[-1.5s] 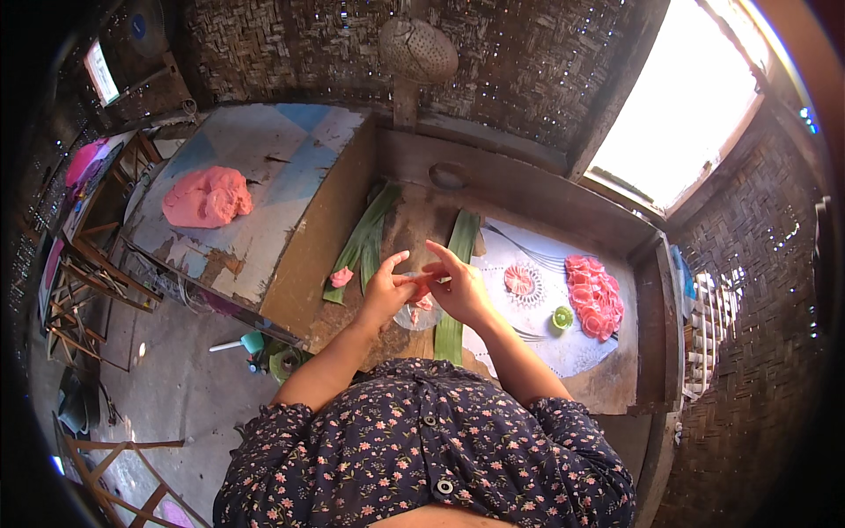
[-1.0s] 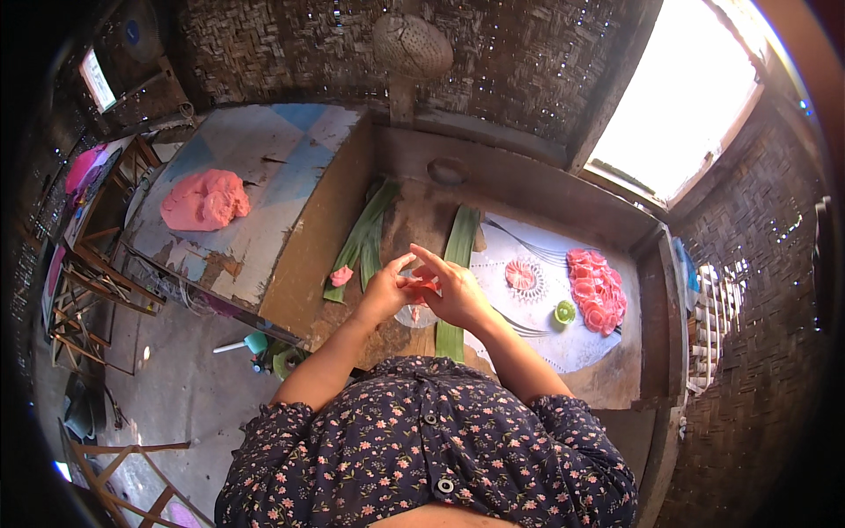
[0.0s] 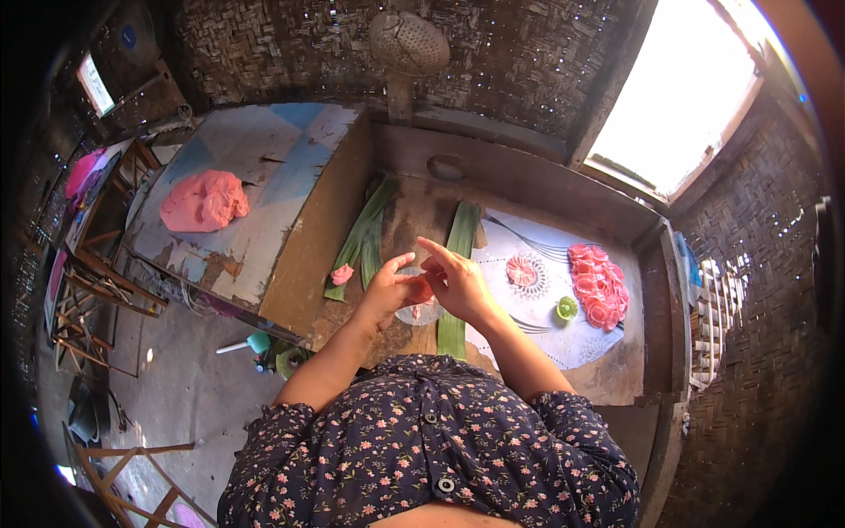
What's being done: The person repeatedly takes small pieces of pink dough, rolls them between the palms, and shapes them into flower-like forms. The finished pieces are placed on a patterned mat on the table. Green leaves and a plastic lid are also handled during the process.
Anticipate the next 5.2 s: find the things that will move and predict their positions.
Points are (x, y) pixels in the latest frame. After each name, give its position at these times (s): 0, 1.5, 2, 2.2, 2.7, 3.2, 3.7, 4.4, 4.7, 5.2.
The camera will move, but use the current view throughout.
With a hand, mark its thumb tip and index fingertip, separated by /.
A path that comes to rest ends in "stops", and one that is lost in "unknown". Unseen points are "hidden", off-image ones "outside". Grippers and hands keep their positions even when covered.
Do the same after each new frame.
small cup-shaped pink dough piece: (421, 285) (420, 281) (422, 287) (423, 286) (422, 286) (422, 282) (400, 263) (419, 263) (466, 256) (555, 270)
left hand: (421, 279)/(409, 256) (417, 282)/(404, 250) (416, 285)/(408, 257) (418, 286)/(411, 257) (416, 285)/(408, 258) (417, 286)/(422, 269) (366, 255)/(391, 256) (374, 257)/(398, 251) (406, 270)/(390, 250) (406, 299)/(401, 267)
right hand: (431, 275)/(423, 239) (426, 282)/(434, 245) (429, 281)/(429, 243) (428, 283)/(429, 245) (428, 282)/(428, 246) (427, 279)/(430, 246) (430, 292)/(432, 266) (415, 277)/(414, 264) (508, 250)/(472, 251) (538, 267)/(550, 266)

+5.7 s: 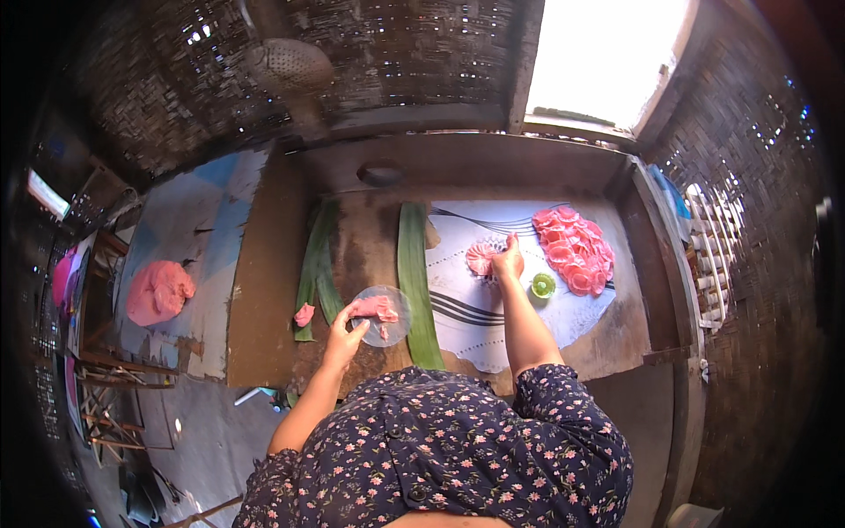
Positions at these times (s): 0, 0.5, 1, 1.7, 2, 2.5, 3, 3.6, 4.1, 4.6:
small cup-shaped pink dough piece: (481, 243) (410, 241) (368, 322) (347, 324) (344, 326) (352, 327) (355, 327) hidden hidden hidden
ridged pink dough flower: (482, 259) (380, 276) (332, 340) (318, 345) (319, 345) (332, 342) (349, 335) (539, 198) (549, 214) (550, 217)
left hand: (367, 324)/(358, 302) (332, 285)/(351, 274) (314, 287)/(342, 260) (294, 285)/(323, 255) (288, 290)/(314, 253) (284, 285)/(301, 257) (316, 314)/(344, 296) (290, 349)/(280, 311) (292, 361)/(276, 337) (299, 348)/(286, 322)
right hand: (495, 253)/(512, 233) (398, 268)/(403, 242) (371, 334)/(355, 306) (374, 353)/(334, 339) (381, 345)/(345, 336) (382, 331)/(356, 317) (362, 334)/(354, 301) (532, 197)/(538, 171) (550, 204)/(562, 189) (570, 244)/(573, 245)

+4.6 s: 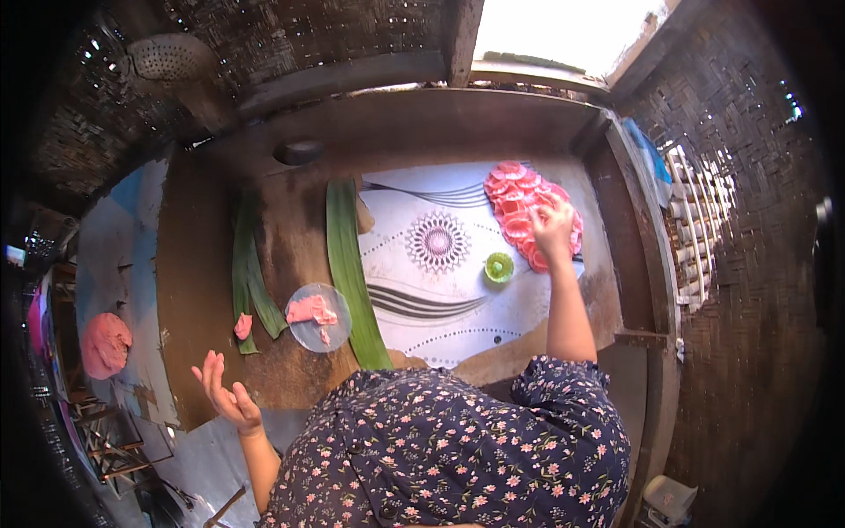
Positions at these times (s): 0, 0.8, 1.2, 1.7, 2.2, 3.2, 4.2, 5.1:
left hand: (236, 385)/(217, 360) (231, 407)/(214, 381) (212, 316)/(250, 272) (144, 386)/(144, 311) outside/(115, 507) (183, 527)/(151, 495) (196, 522)/(168, 483) outside/(177, 527)
right hand: (532, 212)/(535, 213) (488, 285)/(503, 264) (338, 376)/(317, 338) (218, 437)/(172, 354) outside/(91, 469) outside/(133, 517) outside/(140, 513) (201, 507)/(183, 489)

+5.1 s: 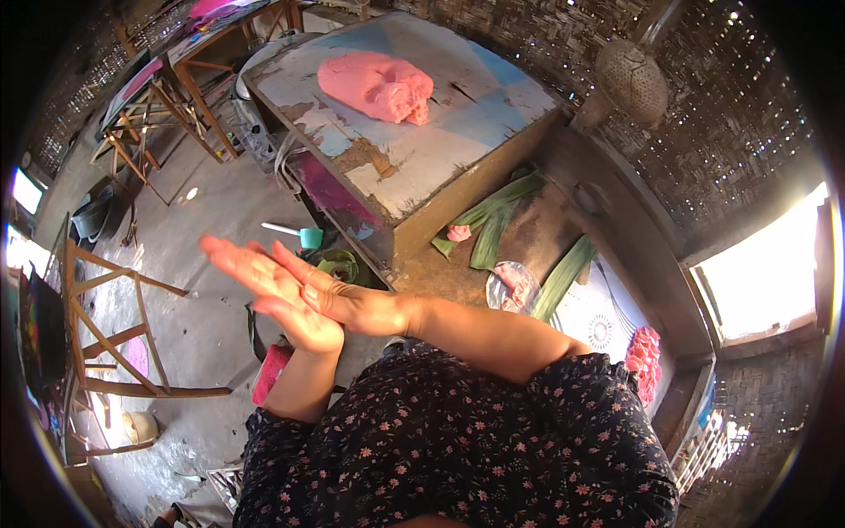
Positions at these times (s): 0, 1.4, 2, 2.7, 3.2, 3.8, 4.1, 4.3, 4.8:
palm-sized piece of pink dough: (514, 281) (509, 278) (509, 297) (568, 314) (528, 291) (581, 295) (593, 311) (599, 302) (599, 296)
small pink dough lump: (458, 232) (458, 232) (458, 232) hidden hidden (477, 227) (475, 232) stops
left hand: (275, 318)/(224, 261) (384, 293)/(387, 278) (479, 296)/(487, 292) (467, 239)/(469, 227) (529, 296)/(535, 292) (477, 248)/(477, 227) (501, 242)/(493, 213) (536, 202)/(563, 214) (624, 253)/(632, 211)
right hand: (311, 290)/(285, 249) (503, 276)/(508, 265) (521, 304)/(506, 294) (587, 307)/(572, 290) (530, 267)/(539, 278) (591, 283)/(577, 291) (602, 293)/(593, 292) (634, 284)/(607, 298) (615, 266)/(649, 213)

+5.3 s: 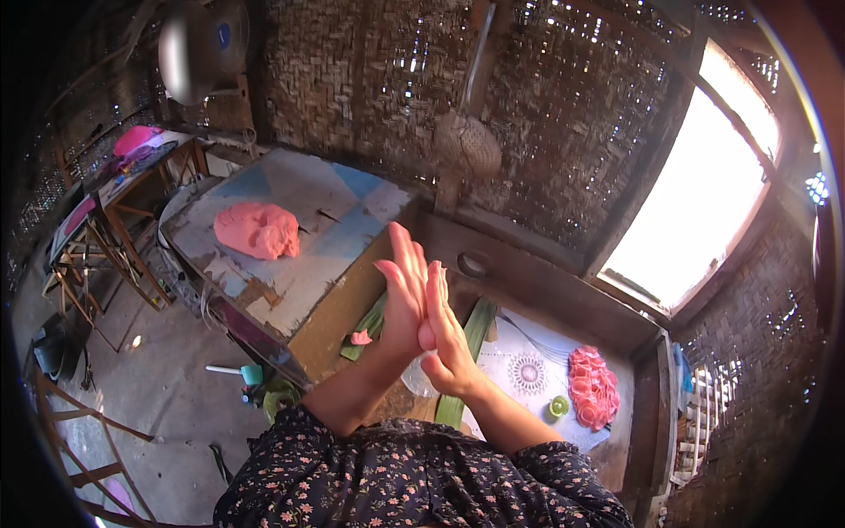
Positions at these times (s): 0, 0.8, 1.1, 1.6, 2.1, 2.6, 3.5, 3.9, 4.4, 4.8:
palm-sized piece of pink dough: (426, 335) hidden hidden hidden hidden hidden hidden (452, 374) (463, 368) (460, 367)
left hand: (388, 281)/(415, 241) (419, 285)/(446, 256) (410, 281)/(437, 249) (433, 286)/(463, 259) (447, 301)/(479, 272) (441, 300)/(463, 263) (473, 328)/(505, 330) (456, 320)/(490, 318) (457, 322)/(491, 324) (445, 321)/(474, 326)
right hand: (433, 347)/(438, 256) (445, 318)/(463, 249) (437, 347)/(450, 268) (454, 321)/(473, 258) (460, 317)/(500, 251) (436, 342)/(464, 265) (423, 454)/(456, 363) (506, 357)/(490, 289) (459, 336)/(477, 291) (456, 330)/(461, 290)

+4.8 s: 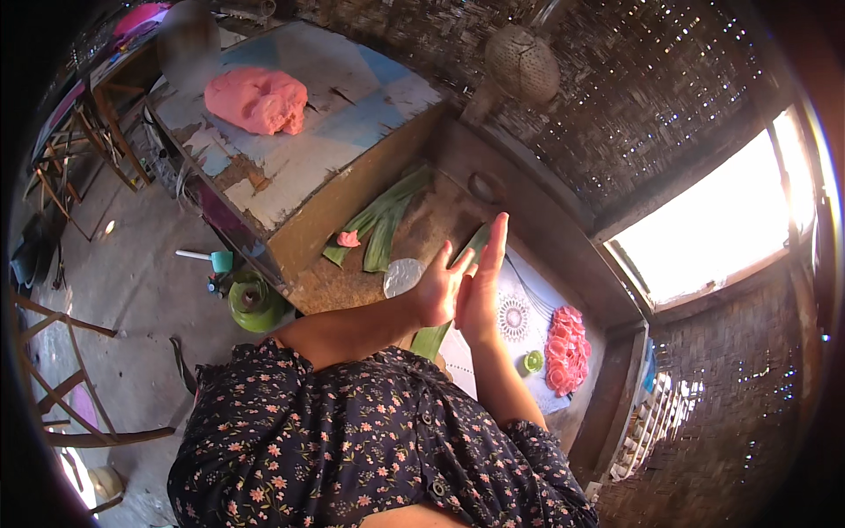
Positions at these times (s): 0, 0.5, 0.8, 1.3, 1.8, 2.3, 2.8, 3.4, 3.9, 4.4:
palm-sized piece of pink dough: (462, 301) (420, 279) (371, 230) (359, 233) (461, 293) (484, 343) (454, 275) (429, 288) (428, 297) (490, 285)
round clear plastic sheet: (404, 280) (404, 280) (404, 280) (404, 280) (411, 289) (428, 276) (428, 273) (425, 279) (420, 310) (493, 275)
left hand: (454, 244)/(479, 256) (417, 227)/(456, 234) (359, 178)/(406, 169) (350, 176)/(395, 167) (423, 257)/(407, 246) (435, 267)/(433, 260) (445, 251)/(463, 231) (411, 247)/(422, 211) (426, 275)/(455, 245) (417, 337)/(434, 320)
right hand: (480, 264)/(491, 217) (535, 268)/(527, 271) (497, 264)/(492, 286) (464, 211)/(470, 207) (455, 288)/(460, 282) (478, 343)/(484, 335) (450, 275)/(455, 261) (423, 294)/(424, 274) (434, 316)/(426, 280) (496, 284)/(493, 271)

